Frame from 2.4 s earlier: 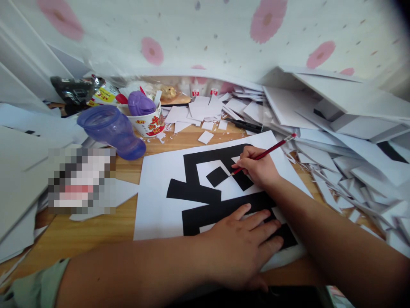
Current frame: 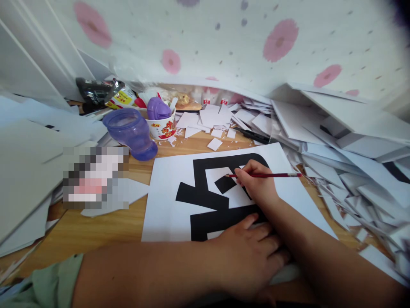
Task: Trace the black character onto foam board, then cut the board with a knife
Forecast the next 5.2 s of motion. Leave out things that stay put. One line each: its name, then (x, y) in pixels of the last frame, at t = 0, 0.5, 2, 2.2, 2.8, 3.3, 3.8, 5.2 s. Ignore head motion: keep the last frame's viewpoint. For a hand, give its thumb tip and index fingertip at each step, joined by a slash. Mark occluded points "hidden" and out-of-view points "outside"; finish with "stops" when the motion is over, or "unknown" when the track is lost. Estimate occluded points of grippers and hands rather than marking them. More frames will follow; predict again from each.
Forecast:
red pencil: (263, 175) (267, 172) (255, 176) (256, 176) (256, 174) (255, 175) (255, 174) (246, 179)
left hand: outside/(294, 251) (285, 307)/(295, 251) (278, 296)/(293, 253) (277, 294)/(294, 254) (283, 307)/(294, 253) stops
right hand: (237, 169)/(245, 178) (241, 166)/(249, 174) (229, 179)/(239, 183) (230, 179)/(240, 184) (230, 178)/(241, 184) (230, 181)/(240, 186) (231, 179)/(240, 184) (219, 182)/(229, 186)

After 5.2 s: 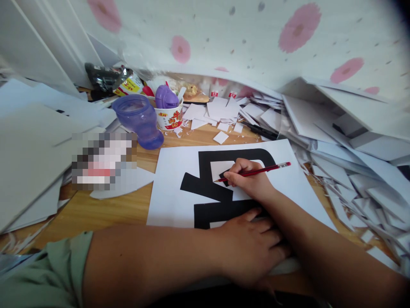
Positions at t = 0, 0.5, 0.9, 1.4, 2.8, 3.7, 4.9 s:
red pencil: (252, 172) (255, 173) (259, 174) (263, 171) (247, 163) (245, 160) (244, 157)
left hand: (281, 296)/(293, 249) (280, 294)/(294, 248) (279, 296)/(295, 248) (279, 294)/(295, 249) (275, 276)/(295, 248) (275, 278)/(294, 247) (276, 281)/(295, 247)
right hand: (224, 174)/(233, 179) (226, 174)/(237, 179) (231, 174)/(242, 179) (235, 175)/(245, 180) (222, 166)/(231, 170) (222, 161)/(230, 166) (220, 156)/(228, 161)

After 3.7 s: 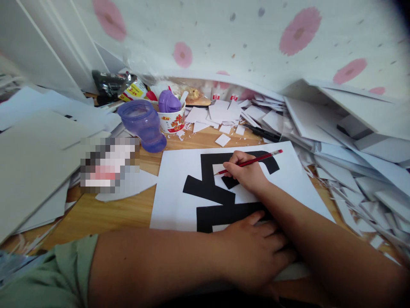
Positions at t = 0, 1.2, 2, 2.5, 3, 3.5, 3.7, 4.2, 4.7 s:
red pencil: (248, 163) (247, 159) (246, 160) (250, 159) (258, 157) (265, 154) (268, 154) (269, 153) (272, 158)
left hand: (280, 283)/(299, 252) (281, 287)/(300, 252) (287, 301)/(303, 253) (288, 282)/(303, 253) (288, 292)/(304, 253) (286, 292)/(299, 252) (287, 293)/(299, 251) (288, 301)/(300, 252) (288, 304)/(300, 252)
right hand: (224, 163)/(232, 169) (222, 158)/(231, 164) (223, 159)/(231, 164) (228, 157)/(236, 162) (235, 156)/(244, 162) (241, 155)/(250, 160) (244, 154)/(253, 159) (249, 155)/(256, 158) (248, 156)/(256, 162)

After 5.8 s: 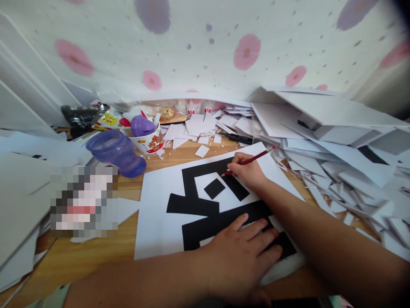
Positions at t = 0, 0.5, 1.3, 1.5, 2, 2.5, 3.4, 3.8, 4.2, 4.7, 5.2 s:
red pencil: (249, 161) (251, 162) (257, 166) (257, 167) (268, 178) (268, 177) (269, 176) (270, 177) (274, 173) (293, 199) (294, 197)
right hand: (229, 166)/(236, 169) (230, 168)/(238, 171) (235, 173)/(244, 176) (234, 174)/(246, 177) (241, 178)/(250, 184) (241, 181)/(252, 186) (243, 182)/(257, 188) (245, 183)/(259, 189) (249, 176)/(262, 183) (255, 193)/(263, 201) (256, 192)/(265, 201)

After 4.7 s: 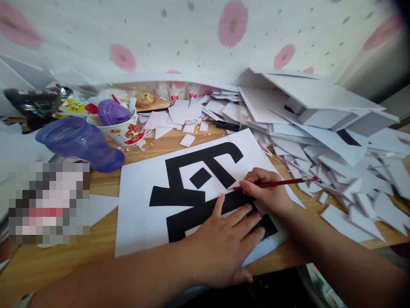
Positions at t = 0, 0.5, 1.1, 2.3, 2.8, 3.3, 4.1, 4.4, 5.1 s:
red pencil: (275, 184) (276, 183) (275, 183) (276, 161) (245, 146) (243, 146) (246, 145) stops
left hand: (258, 284)/(265, 231) (258, 284)/(266, 231) (258, 284)/(265, 232) (259, 286)/(266, 233) (259, 269)/(266, 233) (256, 257)/(265, 233) (260, 275)/(265, 231) (260, 279)/(266, 232) (259, 282)/(266, 232)
right hand: (239, 181)/(247, 188) (241, 179)/(249, 188) (242, 179)/(250, 187) (246, 160)/(256, 167) (223, 149)/(230, 153) (221, 150)/(229, 155) (226, 151)/(234, 155) (227, 153)/(236, 155) (227, 153)/(238, 155)

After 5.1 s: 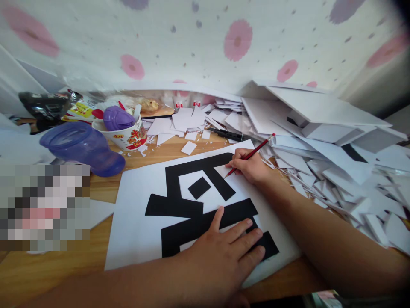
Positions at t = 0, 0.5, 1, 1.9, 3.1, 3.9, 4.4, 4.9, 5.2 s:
red pencil: (250, 155) (263, 162) (264, 164) (264, 169) (267, 169) (268, 169) (258, 153) (244, 155) (245, 155)
right hand: (228, 163)/(240, 166) (237, 165)/(248, 170) (243, 164)/(253, 169) (238, 172)/(246, 177) (239, 173)/(253, 179) (242, 175)/(255, 180) (231, 158)/(241, 161) (224, 156)/(233, 161) (226, 157)/(233, 161)

